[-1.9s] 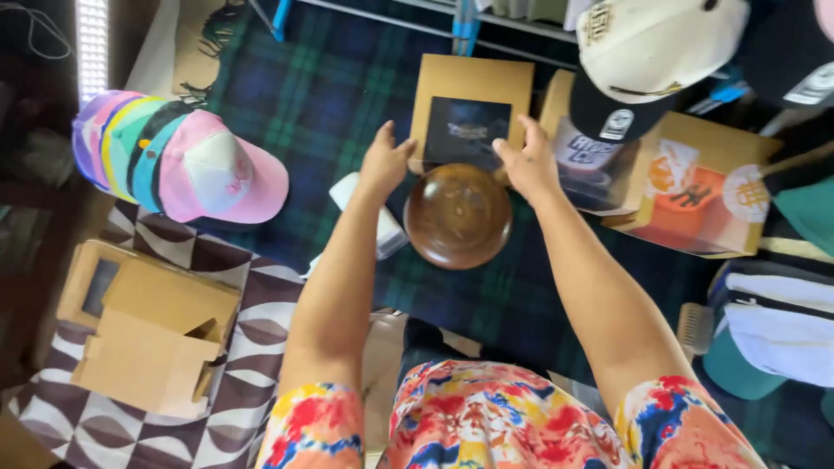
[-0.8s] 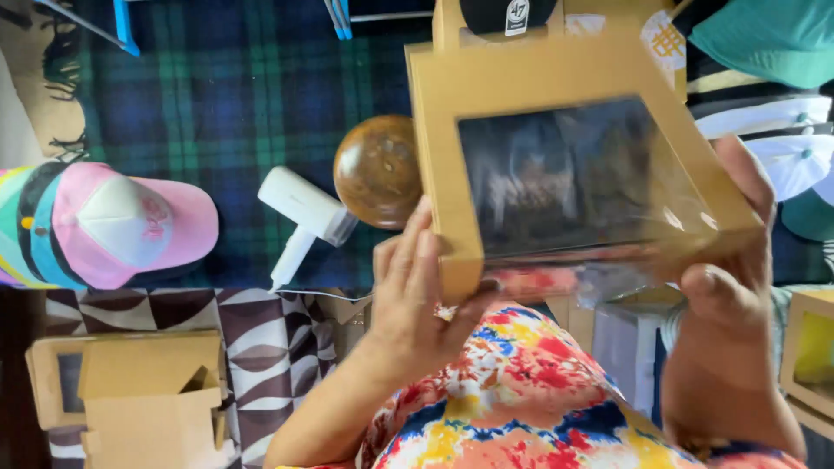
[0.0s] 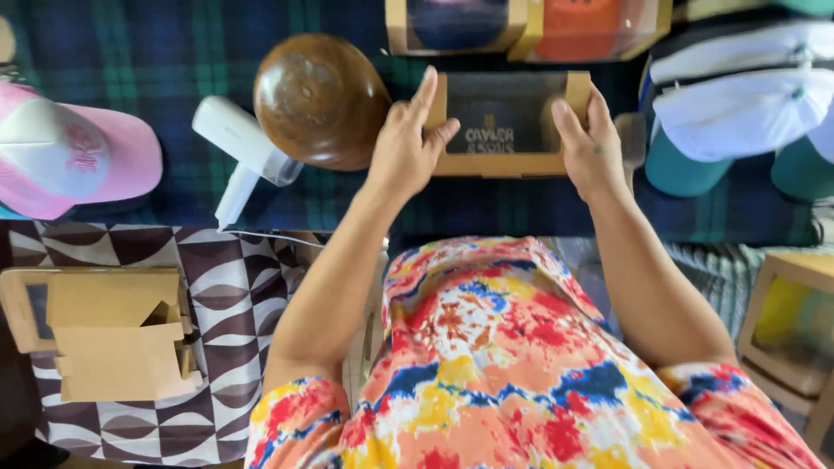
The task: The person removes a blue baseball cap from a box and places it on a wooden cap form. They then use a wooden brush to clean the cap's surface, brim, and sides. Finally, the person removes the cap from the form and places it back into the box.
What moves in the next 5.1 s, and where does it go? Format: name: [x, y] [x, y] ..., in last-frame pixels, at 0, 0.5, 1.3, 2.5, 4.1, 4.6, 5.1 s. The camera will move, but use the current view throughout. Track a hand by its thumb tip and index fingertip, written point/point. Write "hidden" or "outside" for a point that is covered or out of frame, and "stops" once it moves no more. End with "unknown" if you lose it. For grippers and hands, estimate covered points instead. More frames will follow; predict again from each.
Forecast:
cardboard cap box with window: [506, 124] [507, 117] [508, 116] [505, 103] [449, 50] hidden hidden
navy blue baseball cap: [498, 125] [490, 104] [490, 104] [490, 104] hidden [615, 137] [453, 100]
left hand: [453, 127]/[428, 71] [486, 136]/[475, 77] [485, 136]/[474, 76] [472, 88]/[439, 75] [284, 42]/[276, 22] unknown
right hand: [560, 105]/[570, 82] [513, 179]/[509, 169] [509, 181]/[506, 189] [495, 205]/[509, 208] unknown

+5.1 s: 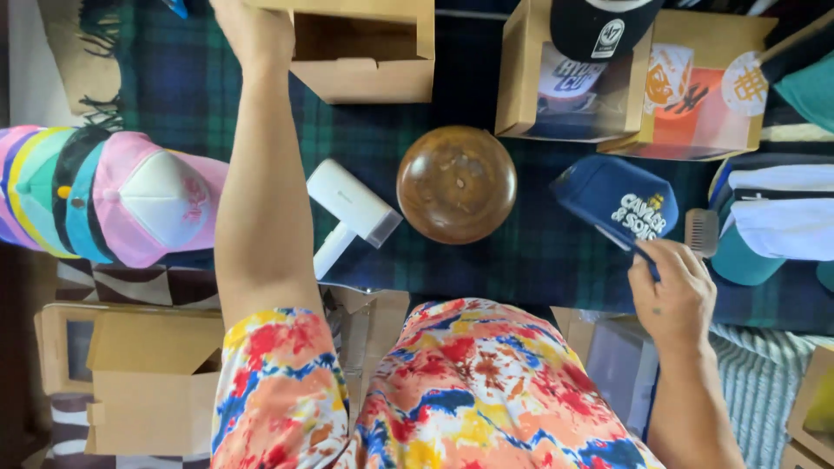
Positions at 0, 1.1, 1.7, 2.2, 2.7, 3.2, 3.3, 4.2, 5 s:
navy blue baseball cap: [620, 206] [662, 327] [697, 338] [826, 264] [669, 290] [686, 307] [681, 302] [601, 249] [589, 244]
round wooden cap form: [456, 185] [571, 217] [644, 233] outside outside outside outside hidden hidden
right hand: [645, 258]/[644, 245] [581, 260]/[589, 179] [612, 273]/[623, 201] outside [793, 284]/[751, 271] [631, 283]/[604, 260] [640, 277]/[604, 253] [611, 169]/[596, 168] [611, 282]/[610, 270]

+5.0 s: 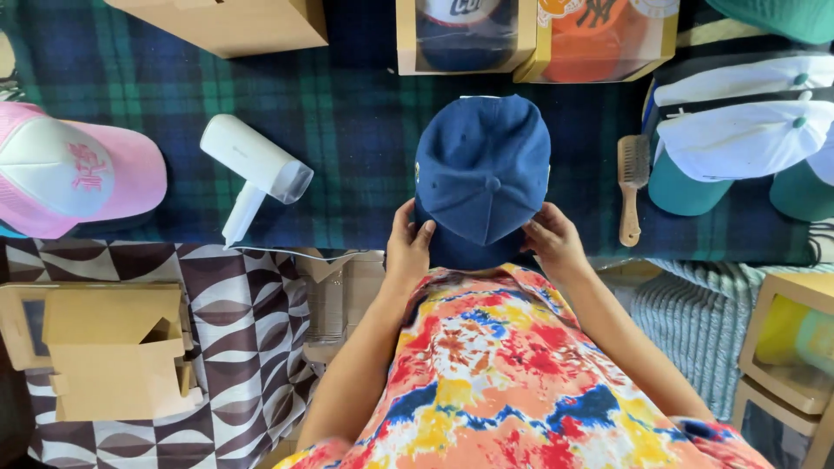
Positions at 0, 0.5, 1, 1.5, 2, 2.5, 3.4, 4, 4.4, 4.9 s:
wooden brush: [631, 186] [631, 186] [631, 186] [631, 186] [631, 186] [631, 186] [498, 160] [531, 83] [507, 97] [521, 91]
left hand: [430, 224]/[417, 201] [442, 100]/[444, 102] [453, 102]/[463, 100] [443, 107]/[450, 109] [445, 243]/[442, 235] [442, 243]/[441, 234] [494, 237]/[499, 226] [508, 225]/[519, 212] [510, 236]/[518, 211] [506, 229]/[517, 214]
right hand: [524, 223]/[525, 210] [529, 95]/[523, 89] [509, 90]/[483, 101] [511, 101]/[492, 112] [463, 115]/[460, 94] [540, 100]/[531, 89] [545, 194]/[540, 181] [562, 120]/[561, 109] [548, 154]/[550, 151] [545, 146]/[553, 147]

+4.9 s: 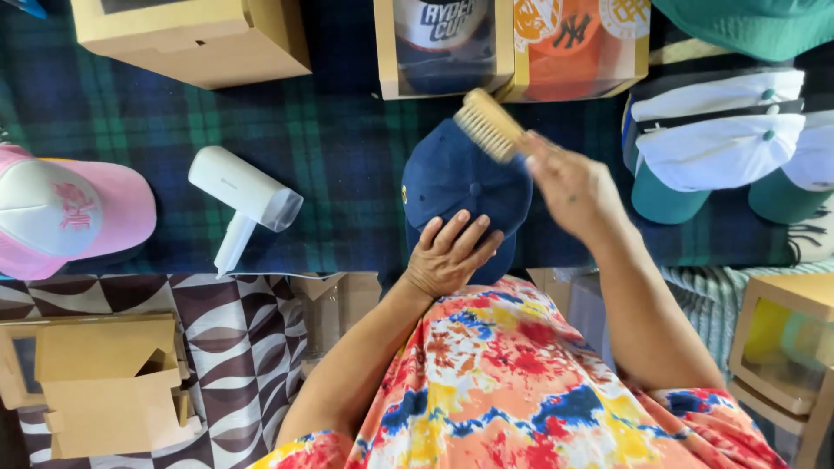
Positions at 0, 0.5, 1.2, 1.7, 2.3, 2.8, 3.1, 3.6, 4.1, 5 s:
wooden brush: [496, 130] [500, 155] [565, 149] [549, 195] [576, 183] [570, 162] [559, 197] [583, 150] [472, 182] [467, 127]
left hand: [494, 250]/[504, 236] [496, 253]/[507, 235] [496, 249]/[505, 235] [496, 251]/[510, 236] [484, 253]/[479, 229] [430, 257]/[429, 250] [434, 258]/[434, 249] [421, 252]/[413, 264] [441, 198]/[438, 198] [438, 158]/[425, 152]
right hand: [528, 169]/[536, 169] [536, 192]/[523, 175] [566, 201]/[570, 172] [548, 245]/[555, 216] [562, 239]/[571, 214] [572, 207]/[575, 190] [564, 244]/[569, 220] [584, 208]/[591, 194] [474, 236]/[472, 222] [470, 230]/[471, 228]

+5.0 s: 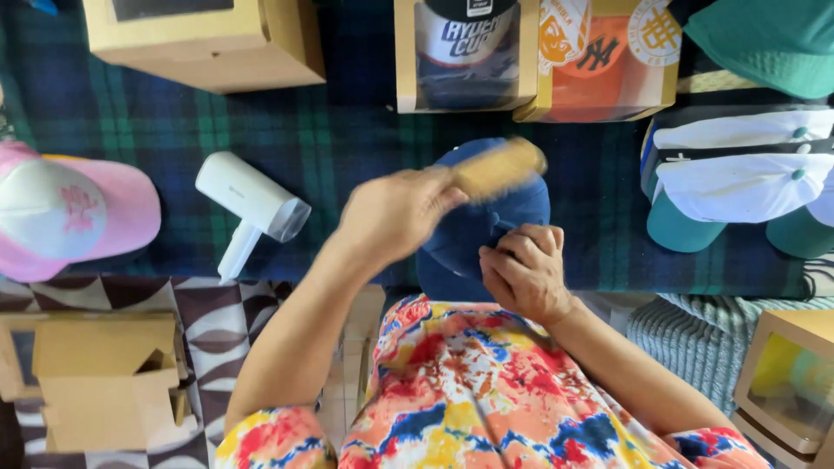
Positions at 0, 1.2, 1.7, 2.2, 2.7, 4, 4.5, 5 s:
wooden brush: [493, 172] [395, 221] [489, 196] [475, 212] [483, 219] [522, 158] [502, 184] [523, 165]
left hand: [453, 182]/[439, 173] [424, 249]/[408, 250] [457, 237]/[460, 203] [445, 256]/[437, 226] [438, 251]/[436, 224] [497, 162]/[470, 162] [463, 206]/[474, 181] [487, 167]/[479, 170]
right hand: [481, 257]/[482, 254] [521, 261]/[528, 234] [500, 239]/[502, 228] [498, 233]/[501, 229] [503, 230]/[505, 227] [498, 234]/[501, 227] stops

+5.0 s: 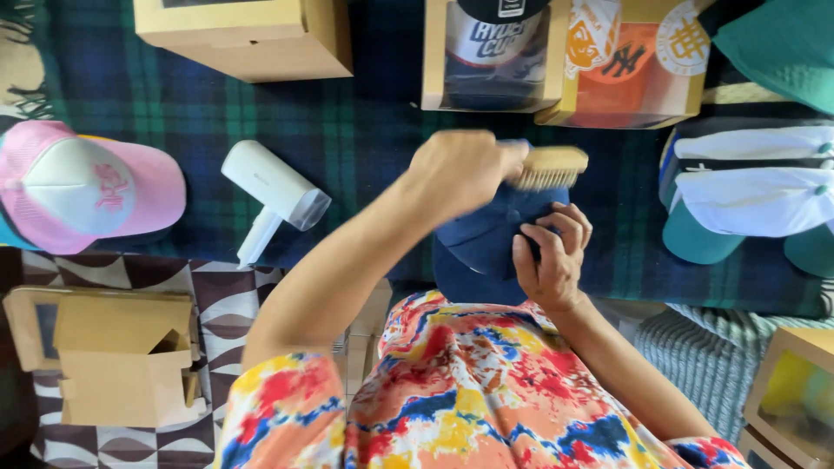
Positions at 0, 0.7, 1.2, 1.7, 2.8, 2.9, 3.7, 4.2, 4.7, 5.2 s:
navy blue baseball cap: [498, 219] [494, 217] [496, 216] [493, 214] [491, 214] [493, 218] [497, 211] [509, 205] [499, 212] [494, 216]
wooden brush: [543, 165] [453, 148] [448, 181] [416, 220] [417, 219] [414, 219] [475, 131] [479, 188] [538, 127] [550, 144]
left hand: [508, 166]/[499, 169] [425, 181]/[427, 160] [434, 229]/[427, 200] [415, 256]/[404, 231] [413, 243]/[406, 223] [411, 252]/[402, 230] [445, 150]/[450, 149] [511, 233]/[500, 232] [468, 279]/[448, 256] [463, 277]/[449, 258]
right hand: [515, 234]/[523, 224] [517, 233]/[525, 224] [517, 230]/[523, 223] [518, 229]/[525, 223] [523, 222]/[528, 222] [521, 223]/[527, 223] [525, 223]/[529, 222] [501, 263]/[520, 233] [572, 155]/[572, 146] [581, 169]/[577, 160]

